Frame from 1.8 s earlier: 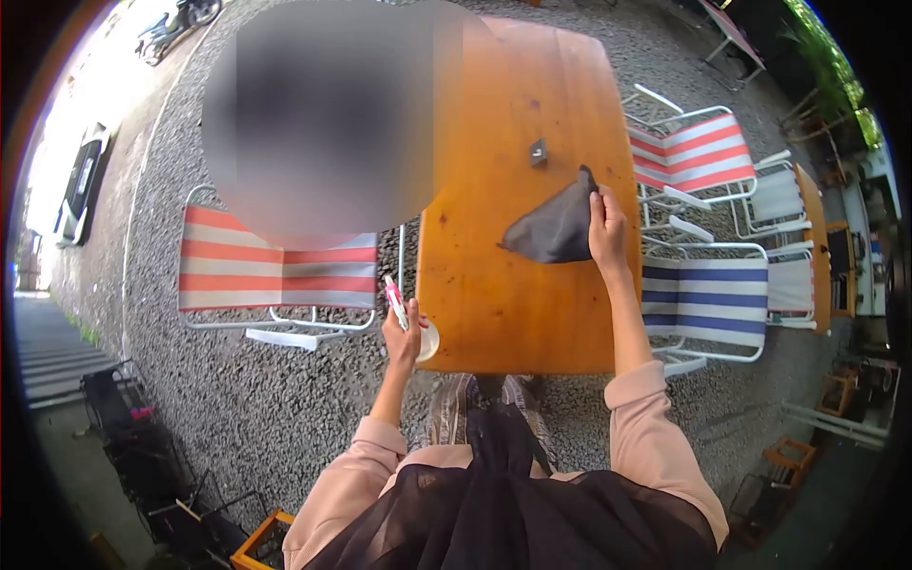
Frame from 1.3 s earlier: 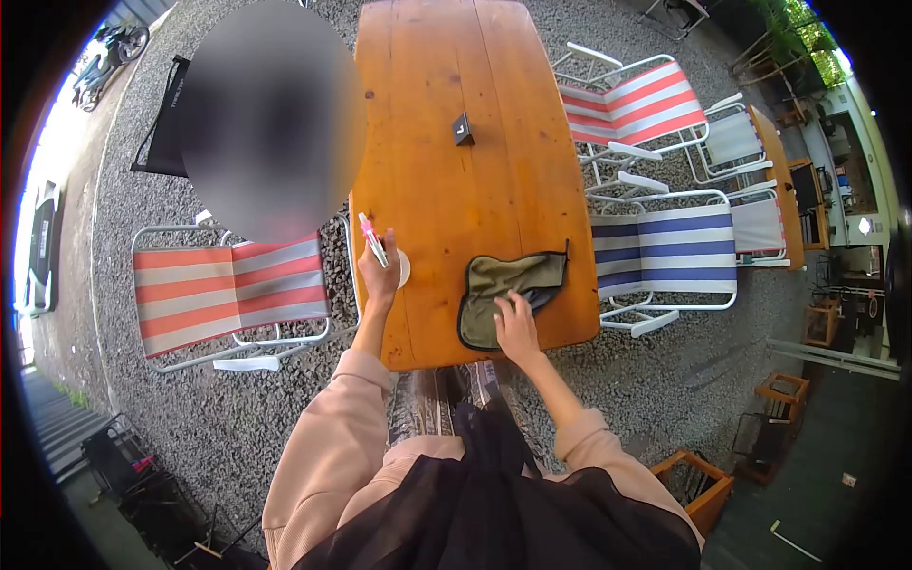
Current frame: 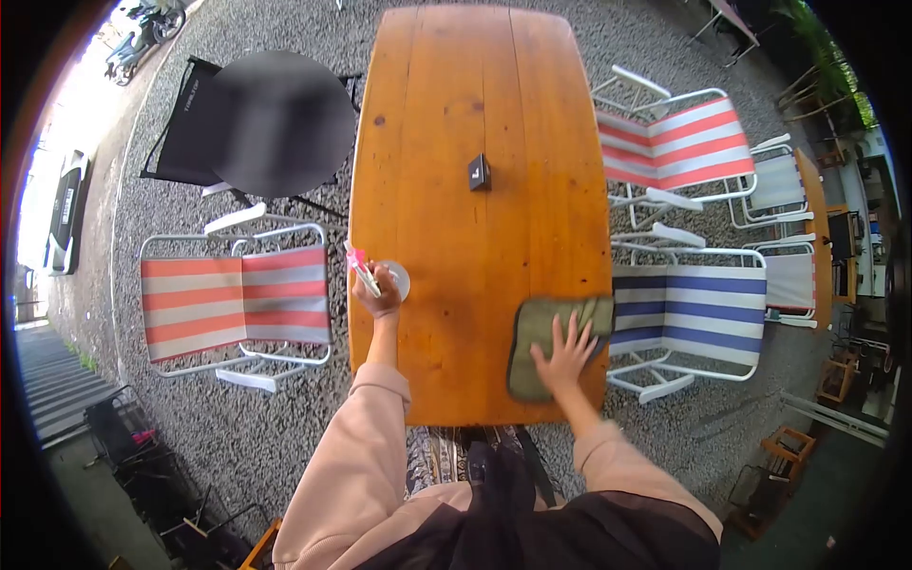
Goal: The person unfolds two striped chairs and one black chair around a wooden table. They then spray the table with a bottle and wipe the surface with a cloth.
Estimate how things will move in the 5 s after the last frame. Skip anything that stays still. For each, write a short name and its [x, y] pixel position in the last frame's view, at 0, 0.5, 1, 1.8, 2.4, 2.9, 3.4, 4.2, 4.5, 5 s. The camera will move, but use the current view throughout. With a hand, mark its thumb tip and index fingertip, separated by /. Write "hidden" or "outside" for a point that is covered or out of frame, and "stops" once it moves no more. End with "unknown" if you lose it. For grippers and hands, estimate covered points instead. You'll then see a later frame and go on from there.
spray bottle with pink nozzle: [376, 276] [375, 277] [378, 276] [289, 352] [298, 340] [298, 325] [322, 251] [327, 265] [327, 269] [338, 267]
olive green cloth: [556, 342] [503, 285] [495, 248] [346, 356] [513, 300] [346, 282] [389, 287] [359, 148] [359, 151] [396, 303]
left hand: [375, 265]/[382, 270] [377, 265]/[382, 270] [379, 266]/[382, 271] [290, 339]/[295, 353] [305, 324]/[306, 340] [304, 308]/[307, 324] [324, 236]/[329, 252] [338, 260]/[337, 267] [335, 260]/[334, 271] [344, 260]/[346, 267]
right hand: [534, 345]/[556, 316] [481, 306]/[489, 265] [477, 257]/[495, 221] [345, 374]/[345, 343] [510, 284]/[549, 280] [352, 299]/[362, 269] [379, 292]/[398, 262] [360, 159]/[382, 128] [364, 158]/[383, 129] [392, 317]/[403, 290]

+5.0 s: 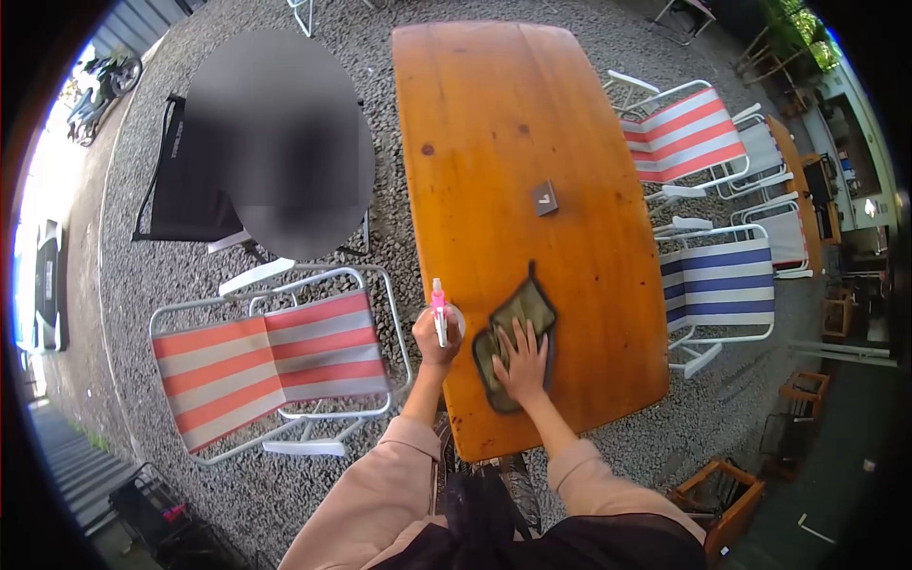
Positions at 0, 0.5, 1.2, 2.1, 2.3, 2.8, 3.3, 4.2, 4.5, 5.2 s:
spray bottle with pink nozzle: [443, 318] [482, 235] [488, 221] [481, 227] [480, 228] [480, 228] [478, 227] [481, 223] [482, 223] [457, 268]
olive green cloth: [516, 342] [596, 258] [593, 124] [603, 292] [603, 292] [603, 292] [592, 285] [543, 119] [552, 147] [534, 232]
left hand: [451, 309]/[450, 316] [486, 226]/[488, 234] [488, 213]/[482, 208] [481, 216]/[481, 223] [482, 216]/[481, 223] [483, 216]/[480, 222] [481, 218]/[480, 224] [485, 213]/[474, 208] [486, 212]/[476, 208] [452, 262]/[459, 269]
right hand: [496, 355]/[502, 326] [574, 258]/[585, 236] [568, 127]/[574, 108] [564, 254]/[580, 218] [541, 207]/[545, 173] [616, 220]/[616, 208] [548, 313]/[559, 276] [511, 123]/[522, 100] [524, 157]/[528, 131] [516, 259]/[503, 229]

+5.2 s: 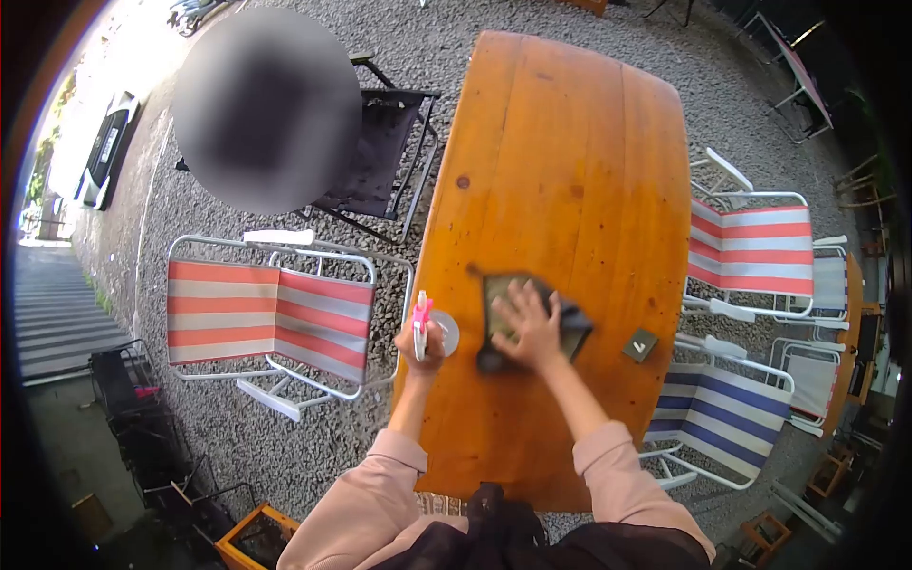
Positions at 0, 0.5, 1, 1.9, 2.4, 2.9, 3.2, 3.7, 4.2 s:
olive green cloth: [527, 322] [491, 187] [635, 231] [614, 443] [525, 439] stops
small black table number sign: [640, 345] [640, 345] [640, 345] [640, 345] [640, 345] [603, 326] [570, 318] [555, 327] [554, 330]
right hand: [500, 338]/[500, 303] [463, 189]/[477, 161] [616, 218]/[636, 200] [591, 439]/[618, 426] [539, 427]/[564, 413] [596, 341]/[627, 330] [566, 325]/[592, 306] [545, 335]/[581, 314] [493, 465]/[517, 450]

